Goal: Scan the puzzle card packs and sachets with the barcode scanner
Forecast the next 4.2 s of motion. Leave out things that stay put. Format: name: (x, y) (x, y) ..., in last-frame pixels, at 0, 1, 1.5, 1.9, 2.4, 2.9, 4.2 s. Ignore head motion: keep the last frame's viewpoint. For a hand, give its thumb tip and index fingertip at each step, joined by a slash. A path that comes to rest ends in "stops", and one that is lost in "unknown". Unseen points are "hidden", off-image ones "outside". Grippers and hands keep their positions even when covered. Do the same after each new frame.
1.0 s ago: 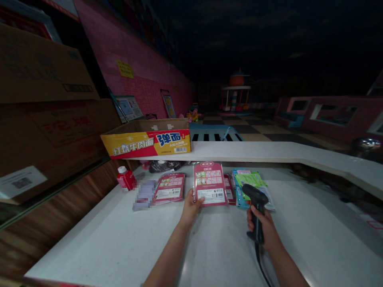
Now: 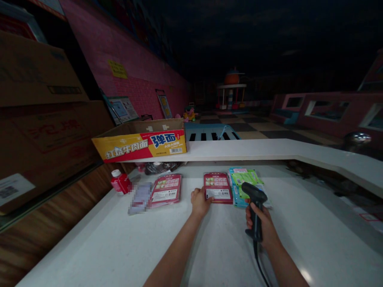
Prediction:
black barcode scanner: (256, 206) (257, 211) (256, 210) (255, 209) (248, 212) (242, 217) (255, 209)
red card pack: (166, 189) (167, 191) (166, 189) (168, 180) (198, 176) stops
left hand: (212, 198)/(207, 190) (166, 199)/(153, 198) (161, 193)/(154, 194) (174, 194)/(169, 188) (195, 190)/(192, 186) (194, 191)/(192, 188) (197, 192)/(192, 186)
right hand: (250, 203)/(247, 202) (250, 207)/(247, 205) (250, 206)/(247, 205) (249, 206)/(247, 206) (241, 211)/(239, 207) (233, 220)/(232, 215) (247, 206)/(246, 205)

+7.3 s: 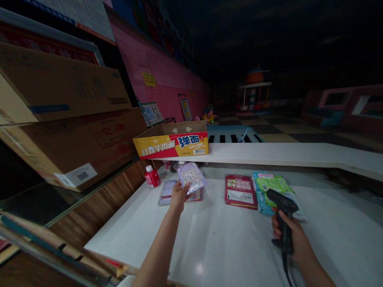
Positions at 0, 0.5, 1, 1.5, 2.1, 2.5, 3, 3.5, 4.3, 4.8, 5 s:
black barcode scanner: (285, 217) (280, 216) (273, 220) (268, 222) (270, 222) (270, 222) (282, 215) (284, 214) (285, 218) stops
purple puzzle card pack: (191, 178) (225, 172) (220, 172) (224, 173) (222, 173) (222, 173) (229, 181) (238, 187) stops
left hand: (191, 182)/(188, 182) (219, 186)/(217, 184) (217, 187)/(214, 188) (219, 187)/(215, 188) (218, 187)/(215, 188) (218, 187)/(215, 188) (221, 194)/(217, 192) (229, 191)/(225, 192) (199, 186)/(197, 181) (189, 194)/(178, 188) (184, 190)/(177, 188)
right hand: (277, 211)/(274, 211) (272, 212)/(268, 210) (264, 218)/(261, 211) (259, 222)/(258, 218) (261, 221)/(260, 219) (262, 220)/(259, 217) (273, 209)/(271, 209) (276, 208)/(274, 208) (275, 212)/(273, 211) stops

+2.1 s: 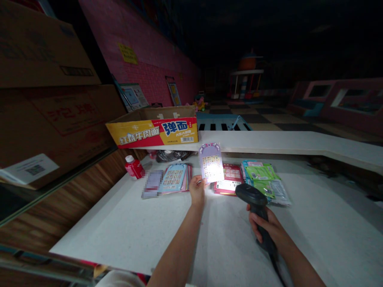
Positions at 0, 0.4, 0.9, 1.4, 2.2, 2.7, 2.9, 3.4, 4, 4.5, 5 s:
black barcode scanner: (259, 213) (259, 213) (270, 204) (272, 204) (273, 207) (272, 208) (272, 208) (272, 207) (270, 206) (261, 210) (258, 213)
purple puzzle card pack: (211, 163) (211, 164) (218, 172) (228, 178) (229, 181) stops
blue puzzle card pack: (174, 178) (174, 178) (174, 178) (174, 178) (174, 178) (173, 181) (171, 180) (185, 167) (211, 168) stops
left hand: (207, 178)/(203, 179) (207, 178)/(203, 179) (209, 185)/(205, 184) (218, 182)/(214, 183) (186, 178)/(184, 172) (175, 186)/(163, 181) (170, 183)/(162, 181) (179, 180)/(176, 179) (206, 179)/(205, 177) (205, 179)/(202, 173) (205, 179)/(202, 174)
right hand: (250, 212)/(248, 209) (251, 211)/(248, 207) (263, 199)/(260, 198) (266, 199)/(263, 198) (265, 202)/(262, 200) (263, 204)/(261, 201) (263, 204)/(260, 201) (264, 203)/(261, 201) (262, 201)/(260, 200) (254, 207)/(251, 204) (250, 212)/(248, 208)

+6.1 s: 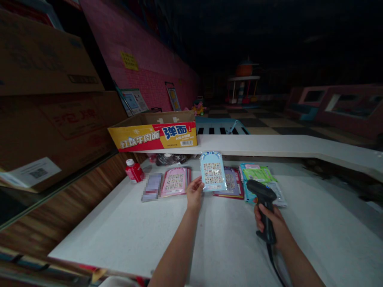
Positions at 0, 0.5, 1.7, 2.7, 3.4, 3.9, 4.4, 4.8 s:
black barcode scanner: (265, 206) (271, 204) (269, 208) (269, 207) (259, 210) (255, 214) stops
blue puzzle card pack: (212, 171) (226, 181) stops
pink puzzle card pack: (174, 182) (174, 182) (175, 183) (188, 167) (208, 171) stops
left hand: (205, 184)/(202, 178) (216, 184)/(214, 180) (180, 189)/(166, 183) (182, 177)/(177, 179) (203, 181)/(199, 181) stops
right hand: (258, 204)/(255, 202) (264, 200)/(262, 199) (261, 204)/(260, 202) (262, 202)/(260, 201) (252, 208)/(249, 204) (248, 216)/(245, 211) stops

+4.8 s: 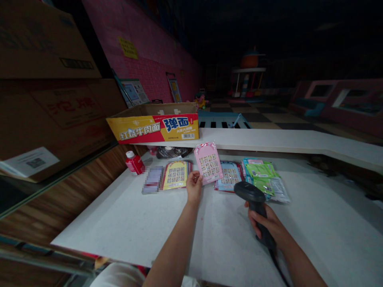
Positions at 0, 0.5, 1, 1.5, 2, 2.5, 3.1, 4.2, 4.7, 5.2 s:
black barcode scanner: (257, 210) (268, 201) (269, 200) (269, 200) (268, 204) (267, 203) (266, 202) (256, 209) stops
pink puzzle card pack: (208, 163) (223, 172) (231, 176) stops
yellow puzzle card pack: (175, 175) (175, 175) (175, 175) (175, 175) (177, 176) (177, 175) (182, 164) (211, 164) stops
left hand: (203, 175)/(200, 174) (212, 179)/(209, 176) (221, 182)/(217, 176) (220, 186)/(217, 178) (178, 178)/(169, 176) (175, 181)/(166, 176) (178, 174)/(172, 174) (205, 175)/(200, 173) stops
right hand: (250, 210)/(247, 206) (260, 197)/(258, 195) (262, 196)/(259, 193) (261, 197)/(258, 194) (260, 201)/(258, 198) (259, 200)/(257, 197) (258, 199)/(256, 196) (249, 209)/(245, 201) (248, 212)/(246, 208) (249, 211)/(246, 207)

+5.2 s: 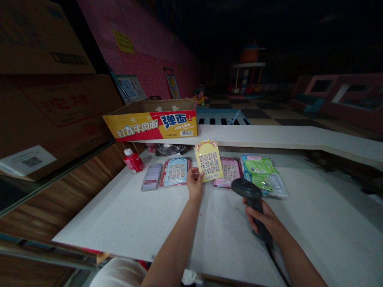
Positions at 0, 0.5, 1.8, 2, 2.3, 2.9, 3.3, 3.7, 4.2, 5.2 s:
black barcode scanner: (254, 206) (269, 196) (269, 196) (269, 197) (267, 199) (266, 199) (266, 199) (266, 197) (255, 202) (255, 204)
yellow puzzle card pack: (209, 161) (214, 167) (229, 174) stops
blue puzzle card pack: (175, 171) (175, 171) (175, 171) (175, 171) (175, 172) (176, 171) (179, 163) (209, 158) stops
left hand: (204, 172)/(198, 170) (204, 173)/(200, 171) (211, 180)/(211, 173) (187, 172)/(186, 167) (182, 177)/(167, 172) (171, 178)/(166, 174) (176, 174)/(171, 171) (201, 169)/(197, 168) (202, 172)/(199, 172) (205, 172)/(200, 172)
right hand: (246, 207)/(244, 203) (261, 192)/(259, 191) (262, 193)/(259, 191) (261, 194)/(259, 193) (259, 195)/(257, 193) (258, 195)/(257, 193) (259, 195)/(257, 193) (258, 195)/(257, 194) (249, 202)/(245, 195) (247, 205)/(246, 201)

